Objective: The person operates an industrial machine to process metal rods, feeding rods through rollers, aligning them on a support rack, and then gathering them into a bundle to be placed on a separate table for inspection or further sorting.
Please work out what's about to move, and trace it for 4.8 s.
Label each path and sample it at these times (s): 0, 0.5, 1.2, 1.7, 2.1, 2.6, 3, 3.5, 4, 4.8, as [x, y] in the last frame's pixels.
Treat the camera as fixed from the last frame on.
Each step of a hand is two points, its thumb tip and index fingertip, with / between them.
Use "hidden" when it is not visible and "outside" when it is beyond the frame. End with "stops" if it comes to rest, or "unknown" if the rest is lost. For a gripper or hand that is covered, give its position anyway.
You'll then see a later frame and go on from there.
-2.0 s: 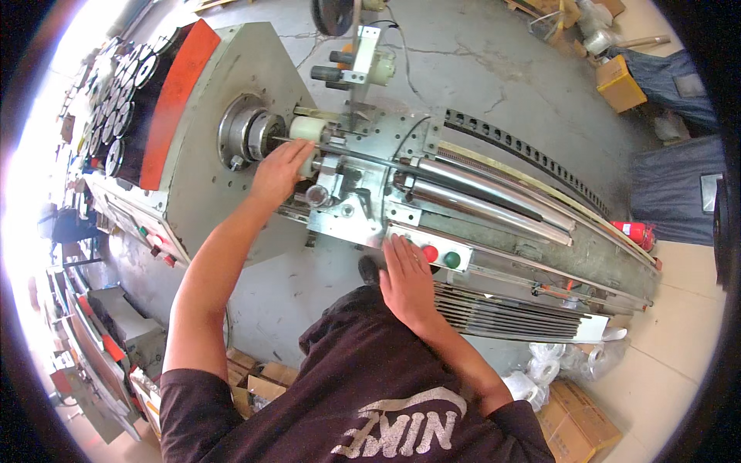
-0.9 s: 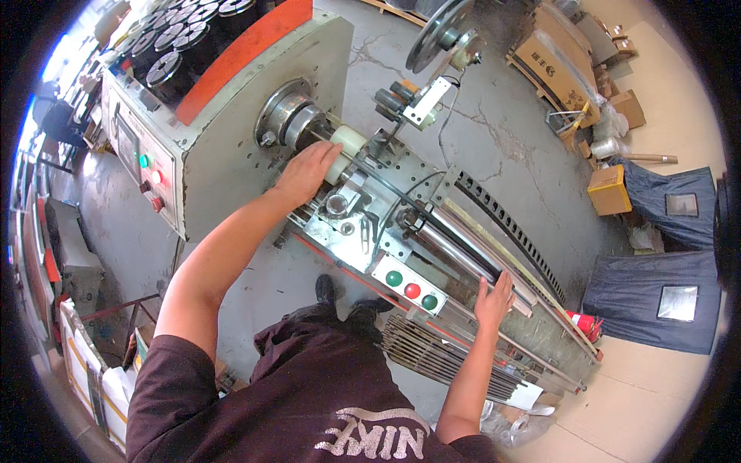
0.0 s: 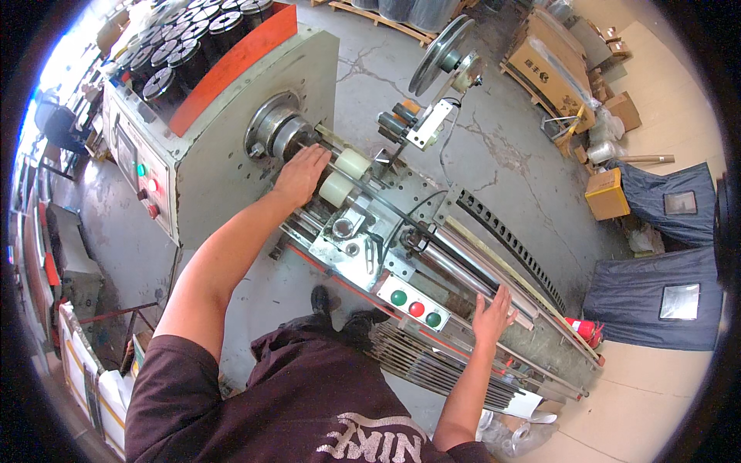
long dark metal rod: [408, 218] [396, 212] [390, 204] [390, 192] [383, 177] [374, 165] [369, 157] [367, 154] [363, 152] [361, 149]
left hand: [311, 177]/[327, 152] [312, 175]/[329, 153] [301, 164]/[319, 140] [323, 162]/[335, 150] [316, 151]/[332, 133] [311, 145]/[324, 126] [330, 152]/[341, 140] [303, 133]/[316, 112] [311, 138]/[324, 120] [322, 150]/[342, 127]
right hand: [480, 296]/[503, 287] [473, 293]/[497, 283] [508, 279]/[487, 254] [490, 261]/[468, 236] [486, 255]/[459, 225] [468, 251]/[444, 228] [442, 235]/[421, 217] [385, 186]/[404, 182] [367, 172]/[398, 163] [367, 170]/[396, 164]

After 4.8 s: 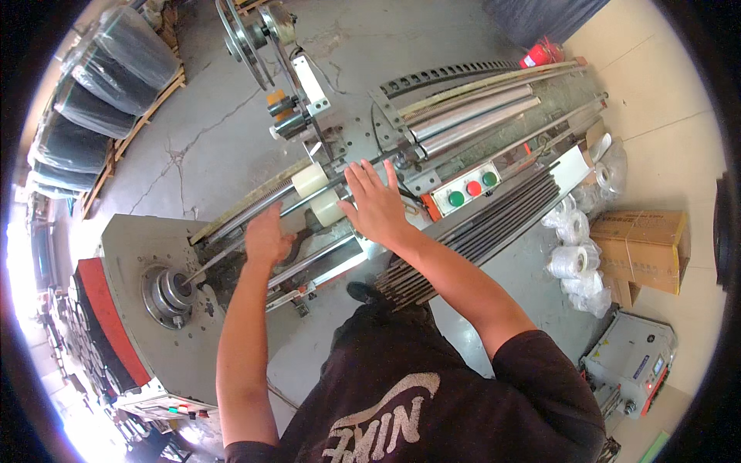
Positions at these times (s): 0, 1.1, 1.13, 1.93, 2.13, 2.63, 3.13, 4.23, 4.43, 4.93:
long dark metal rod: [310, 198] [287, 214] [286, 215] [283, 218] [285, 219] [286, 226] [277, 230] [274, 223] stops
clear plastic tape strip: hidden hidden hidden hidden hidden [314, 151] [320, 150] [351, 219] [375, 244] [381, 234]
left hand: [292, 238]/[278, 206] [248, 259]/[232, 239] [253, 256]/[238, 236] [287, 233]/[274, 214] [255, 254]/[235, 235] [262, 253]/[246, 231] [308, 228]/[297, 209] [317, 220]/[303, 189] stops
right hand: [342, 203]/[351, 170] [355, 197]/[359, 167] [354, 197]/[358, 167] [352, 205]/[350, 174] [346, 185]/[346, 163] [310, 163]/[319, 167] [318, 162]/[325, 162] [360, 231]/[355, 240] [385, 260]/[385, 264] [401, 215]/[384, 208]

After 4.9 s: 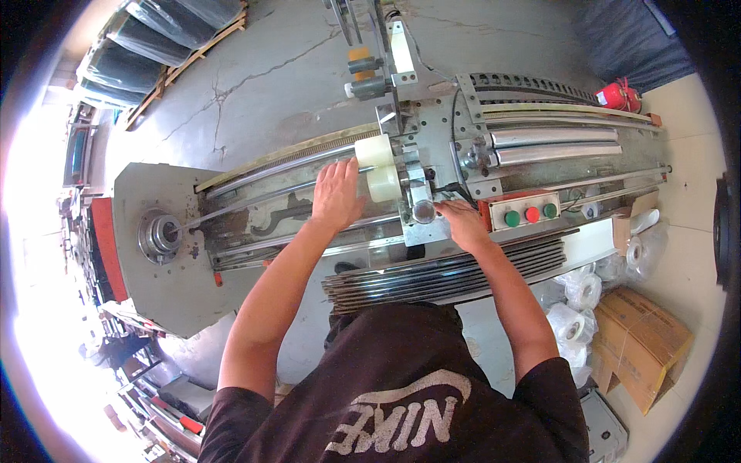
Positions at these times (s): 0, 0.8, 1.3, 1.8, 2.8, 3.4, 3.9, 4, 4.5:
long dark metal rod: [318, 182] [322, 179] [319, 178] [317, 176] [317, 176] [311, 176] [304, 176] stops
clear plastic tape strip: [425, 231] [440, 217] [434, 223] [365, 172] [362, 165] [364, 165] [364, 144] [370, 164] [364, 151]
left hand: [362, 196]/[354, 155] [365, 163]/[358, 137] [362, 163]/[356, 137] [360, 156]/[349, 160] [359, 154]/[356, 162] [353, 149]/[347, 146] stops
right hand: [451, 218]/[436, 205] [444, 227]/[448, 216] [433, 234]/[440, 222] [366, 184]/[378, 182] [361, 175]/[371, 172] [382, 153]/[377, 161] [381, 133]/[377, 139] [385, 151]/[381, 156] [376, 155]/[371, 145]

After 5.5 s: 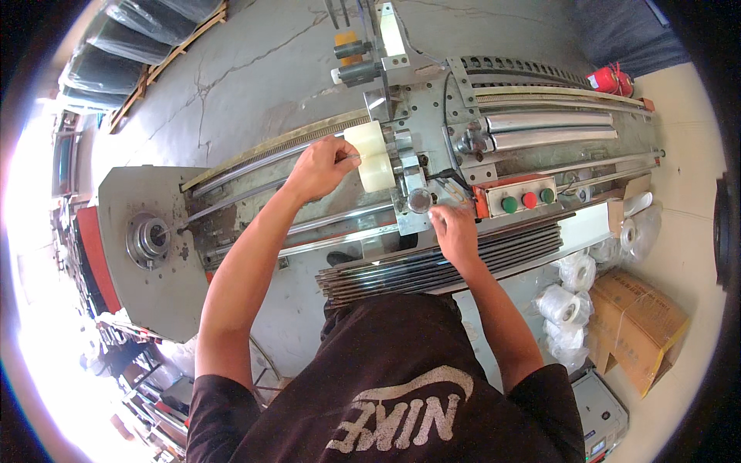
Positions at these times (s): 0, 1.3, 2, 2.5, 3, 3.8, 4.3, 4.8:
long dark metal rod: [322, 169] [324, 169] [456, 238] [456, 238] [456, 238] hidden hidden hidden
long dark metal rod: hidden hidden hidden hidden [432, 259] [434, 252] [418, 212] [412, 162]
left hand: [358, 163]/[351, 160] [211, 222]/[207, 216] [357, 291]/[355, 287] [335, 273]/[329, 270] [344, 270]/[338, 266] [338, 287]/[336, 283] [296, 260]/[299, 245] [296, 204]/[294, 191]
right hand: [433, 218]/[434, 213] [380, 149]/[371, 154] [547, 236]/[545, 245] [528, 235]/[528, 232] [438, 279]/[441, 270] [427, 266]/[426, 257] [426, 226]/[417, 214] [410, 171]/[402, 159]

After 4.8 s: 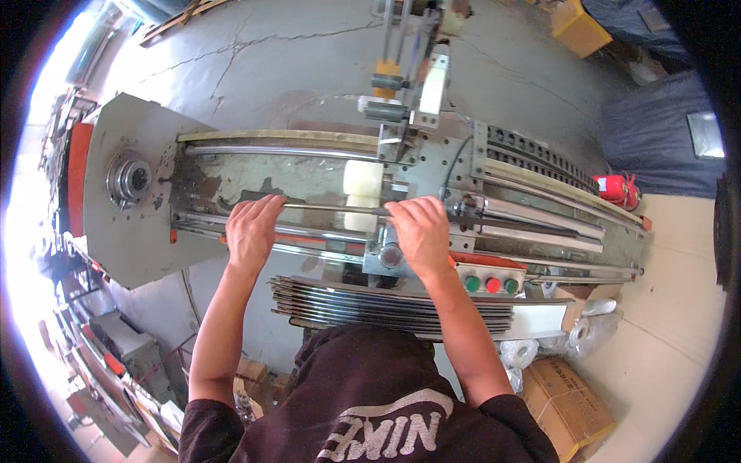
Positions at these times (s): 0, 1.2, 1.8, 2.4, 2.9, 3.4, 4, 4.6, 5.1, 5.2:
long dark metal rod: [399, 213] [433, 212] [431, 212] [429, 214] [429, 218] [429, 220] [424, 224] [427, 228] [424, 223] [422, 223]
metal tape reel: [396, 25] outside [394, 7] [393, 46] stops
left hand: [277, 210]/[280, 198] [383, 69]/[372, 58] outside [339, 111]/[344, 118] [373, 153]/[369, 154] [362, 165]/[362, 165] [334, 205]/[336, 206] [334, 212]/[331, 214] [354, 241]/[352, 238] [352, 237]/[344, 233]
right hand: [394, 219]/[391, 207] [398, 218]/[399, 206] [397, 218]/[399, 205] [396, 221]/[396, 209] [396, 223]/[397, 210] [396, 226]/[397, 211] [397, 230]/[397, 216] [394, 234]/[395, 221] [398, 228]/[397, 213] [400, 230]/[398, 215]

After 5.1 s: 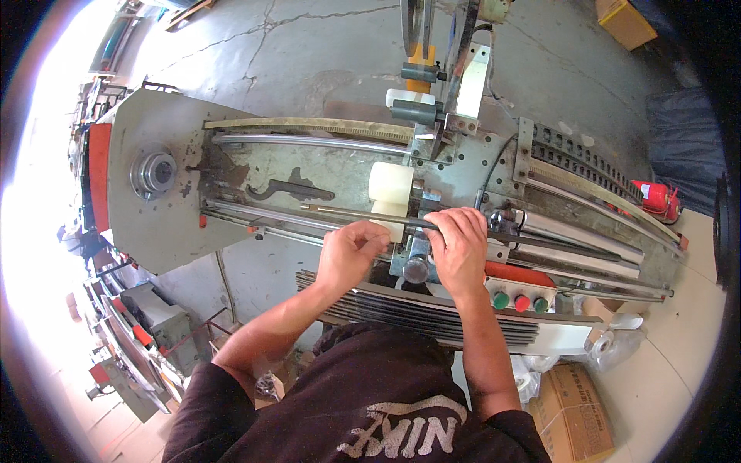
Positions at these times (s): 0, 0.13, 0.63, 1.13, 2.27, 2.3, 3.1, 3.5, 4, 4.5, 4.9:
long dark metal rod: [461, 230] [458, 231] [458, 230] [460, 232] [454, 223] [454, 222] [475, 221] [484, 219] [479, 217] [470, 226] [431, 217]
left hand: [384, 241]/[382, 237] [382, 237]/[374, 232] [379, 227]/[385, 213] [381, 229]/[392, 178] [353, 211]/[348, 205] [354, 209]/[348, 203] [383, 242]/[394, 202] [384, 237]/[396, 198] [387, 234]/[397, 198] [385, 236]/[395, 201] [354, 224]/[361, 195]
right hand: [432, 232]/[431, 217] [433, 234]/[432, 219] [430, 232]/[434, 221] [433, 234]/[434, 222] [433, 227]/[441, 212] [436, 226]/[444, 210] [468, 250]/[484, 229] [526, 316]/[547, 300] [443, 317]/[453, 296] [422, 325]/[422, 307] [368, 317]/[367, 299]

